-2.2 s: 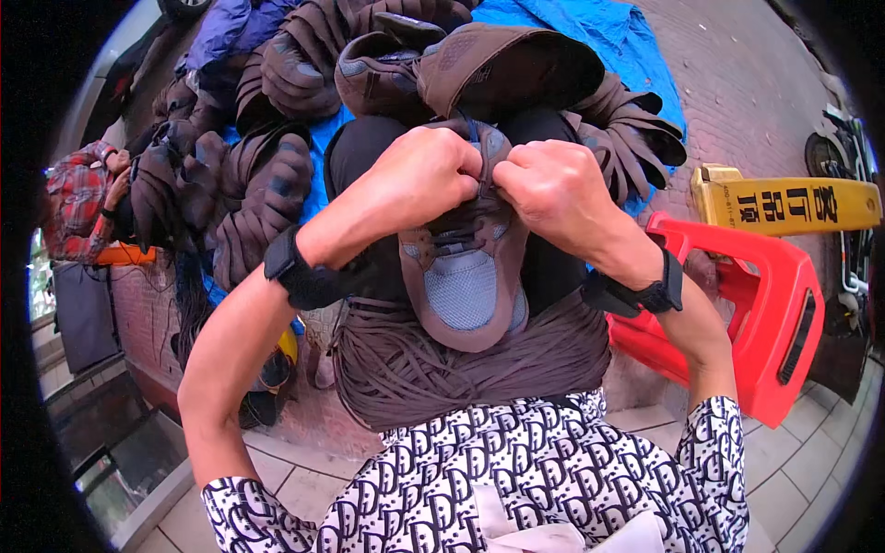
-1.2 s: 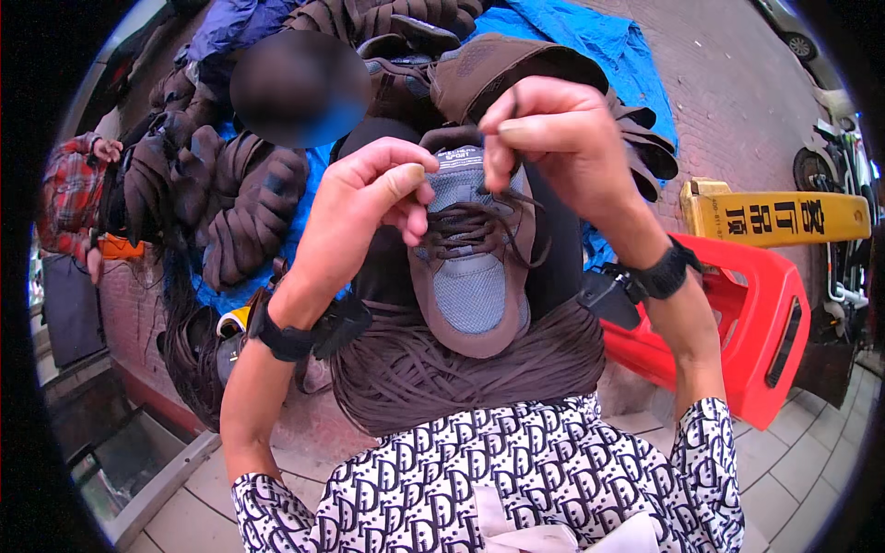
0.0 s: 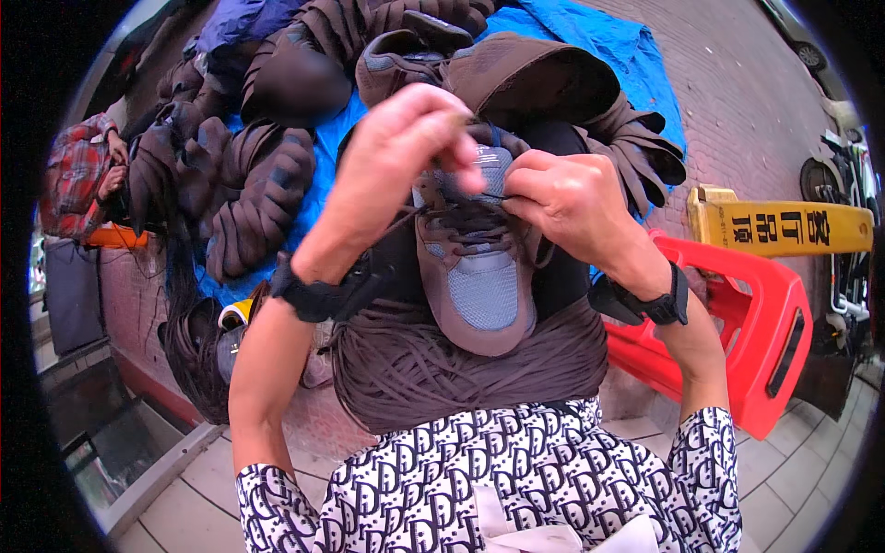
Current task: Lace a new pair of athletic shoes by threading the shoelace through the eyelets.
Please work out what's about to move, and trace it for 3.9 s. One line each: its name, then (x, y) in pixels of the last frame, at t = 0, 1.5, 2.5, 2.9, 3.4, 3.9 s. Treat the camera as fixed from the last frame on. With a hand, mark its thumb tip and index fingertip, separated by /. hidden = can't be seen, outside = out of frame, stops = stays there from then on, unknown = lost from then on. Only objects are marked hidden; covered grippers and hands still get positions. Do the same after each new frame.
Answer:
dark brown shoelace: (467, 225) (483, 232) (478, 228) (482, 226) (487, 229) (492, 228)
left hand: (455, 118)/(469, 122) (453, 196)/(457, 189) (453, 193)/(460, 185) (449, 193)/(459, 184) (465, 187)/(468, 180) (471, 188)/(482, 174)
right hand: (515, 203)/(519, 192) (496, 192)/(507, 188) (496, 189)/(499, 182) (493, 190)/(499, 182) (505, 186)/(512, 188) (517, 199)/(521, 192)

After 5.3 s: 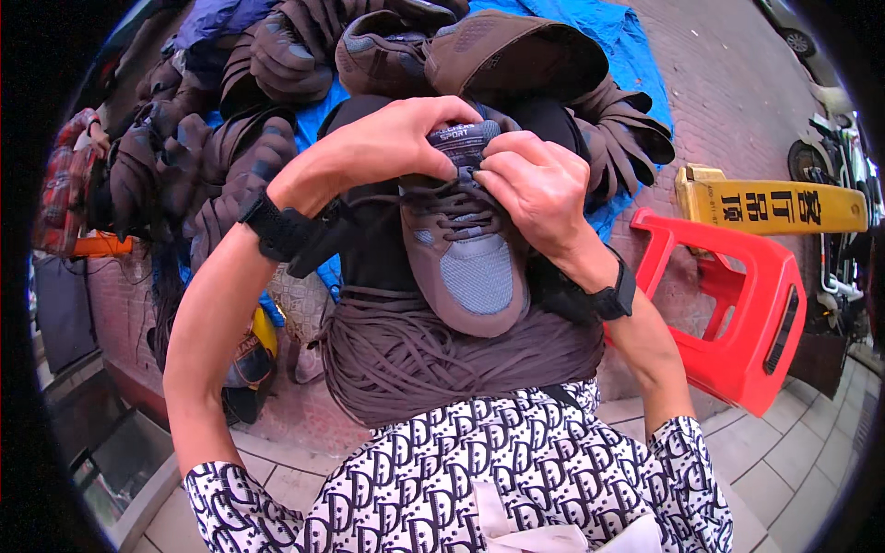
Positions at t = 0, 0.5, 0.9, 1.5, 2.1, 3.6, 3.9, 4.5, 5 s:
dark brown shoelace: (460, 210) (463, 207) (462, 207) (463, 213) (460, 218) (456, 218) (448, 224) (461, 213) (459, 213)
right hand: (483, 174)/(500, 172) (501, 173)/(512, 176) (484, 174)/(499, 175) (488, 184)/(494, 184) (482, 185)/(481, 182) (482, 181)/(478, 176) (467, 188)/(461, 179) (489, 168)/(472, 142) (486, 171)/(463, 143)

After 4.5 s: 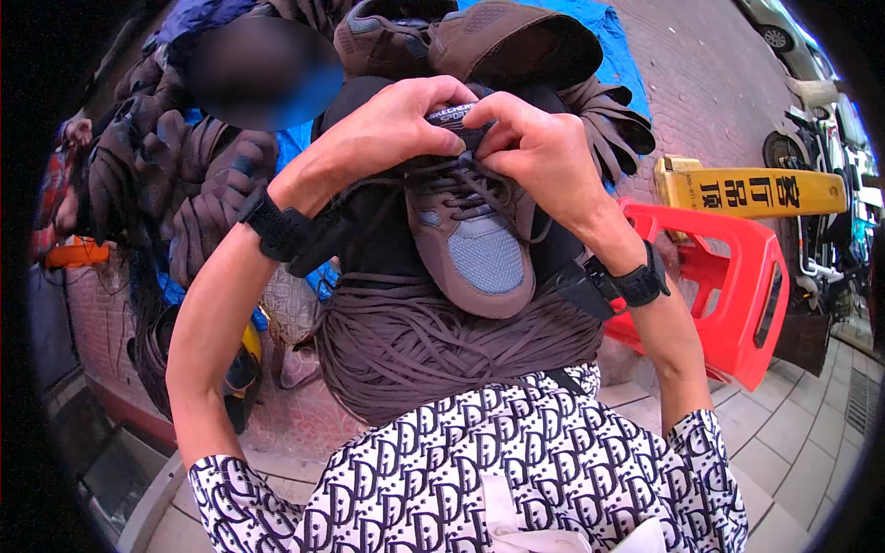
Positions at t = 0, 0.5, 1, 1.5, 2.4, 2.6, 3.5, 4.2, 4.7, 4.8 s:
left hand: (453, 147)/(474, 118) (456, 144)/(474, 113) (454, 145)/(476, 111) (450, 153)/(476, 109) (454, 154)/(476, 114) (450, 153)/(474, 116) (445, 142)/(476, 114) (452, 135)/(477, 94) (452, 144)/(472, 122) (452, 147)/(475, 124)
right hand: (491, 146)/(476, 120) (489, 149)/(469, 119) (482, 144)/(467, 128) (483, 142)/(463, 130) (488, 146)/(460, 119) (488, 150)/(460, 115) (507, 149)/(509, 150) (493, 140)/(494, 144) (499, 144)/(505, 146) (501, 146)/(502, 143)

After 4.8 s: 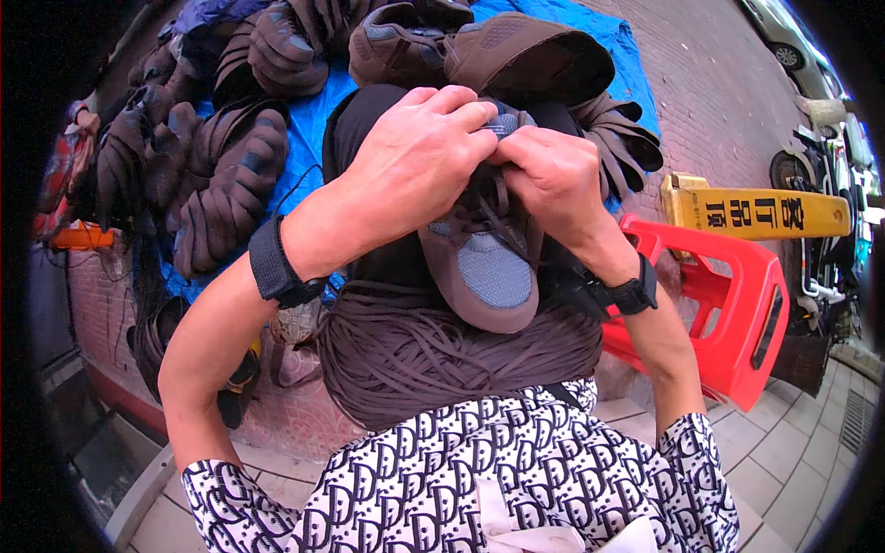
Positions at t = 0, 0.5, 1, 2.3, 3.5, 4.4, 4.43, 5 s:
brown and gray athletic shoe upper: (480, 227) (482, 221) (478, 218) (469, 224) (469, 225) (471, 226) (469, 226) (462, 229)
dark brown shoelace: (481, 207) (482, 199) (477, 200) (464, 204) (463, 201) (470, 203) (466, 203) (461, 204)
left hand: (457, 160)/(481, 139) (278, 122)/(292, 107) (411, 167)/(427, 151) (253, 181)/(260, 168) (194, 202)/(201, 190) (184, 240)/(191, 227) (161, 244)/(167, 221) (119, 185)/(132, 166)
right hand: (507, 162)/(507, 160) (636, 149)/(631, 142) (620, 138)/(617, 130) (501, 187)/(493, 175) (569, 154)/(562, 144) (653, 115)/(639, 124) (661, 116)/(646, 122) (761, 150)/(756, 134)

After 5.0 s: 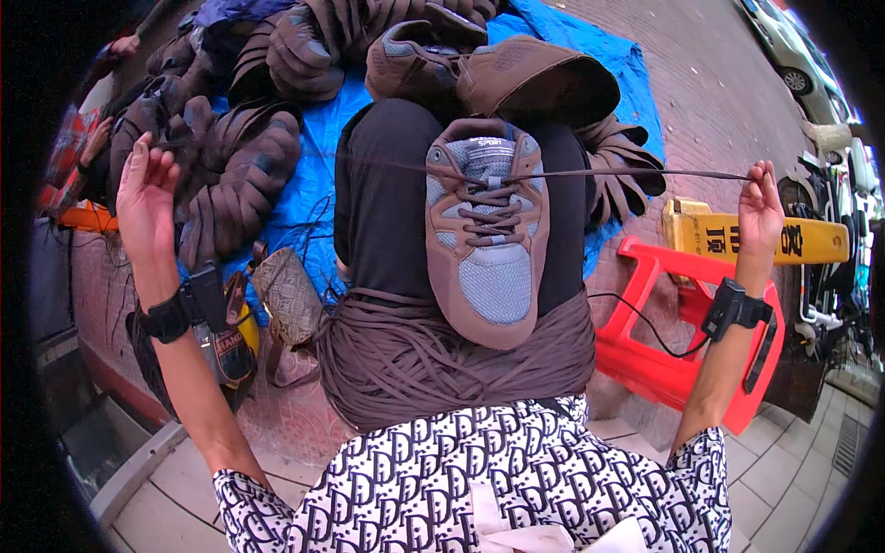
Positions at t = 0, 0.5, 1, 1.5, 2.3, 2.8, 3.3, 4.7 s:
brown and gray athletic shoe upper: (487, 232) (487, 237) (487, 234) (489, 234) (490, 233) (486, 232) (484, 236) (447, 233)
dark brown shoelace: (488, 207) (488, 212) (487, 210) (486, 210) (488, 209) (483, 216) (481, 223) (448, 204)
left hand: (135, 154)/(150, 137) (173, 173)/(183, 168) (314, 122)/(326, 116) (430, 170)/(428, 161) (426, 171)/(433, 158) (426, 163)/(454, 123) (428, 176)/(450, 149) (426, 162)/(412, 156)
right hand: (769, 177)/(765, 161) (750, 180)/(739, 180) (650, 164)/(640, 136) (477, 170)/(464, 155) (478, 177)/(471, 163) (474, 190)/(467, 175) (476, 198)/(467, 186) (497, 184)/(487, 170)

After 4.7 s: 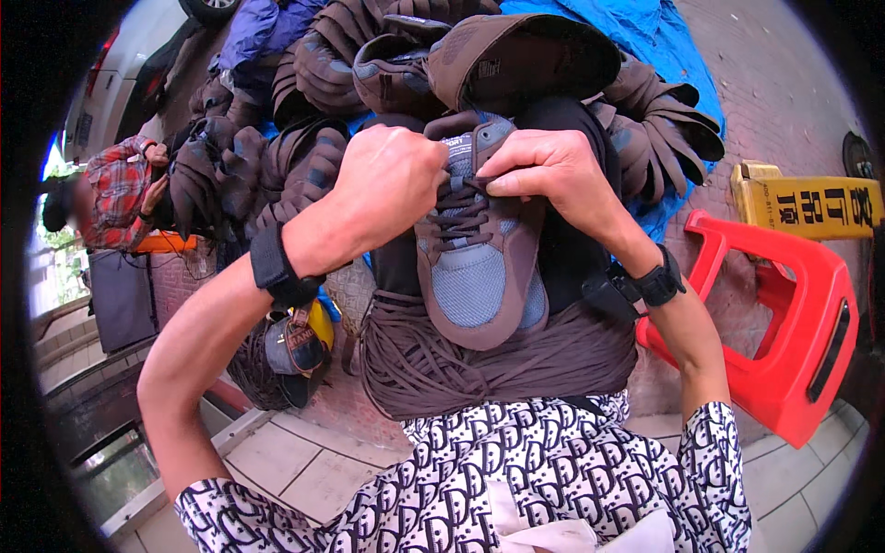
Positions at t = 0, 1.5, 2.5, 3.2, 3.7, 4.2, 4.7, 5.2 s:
brown and gray athletic shoe upper: (474, 235) (490, 229) (486, 219) (508, 217) (495, 218) (476, 229) (509, 224) (503, 217)
dark brown shoelace: (460, 212) (476, 216) (459, 188) (483, 191) (481, 196) (462, 198) (483, 189) (473, 173)
left hand: (437, 175)/(424, 171) (490, 162)/(488, 177) (403, 98)/(417, 93) (500, 290)/(513, 262) (482, 120)/(489, 87) (416, 87)/(450, 134) (431, 129)/(457, 85) (444, 117)/(479, 121)
right hand: (501, 186)/(489, 174) (527, 174)/(535, 169) (415, 141)/(418, 146) outside unknown

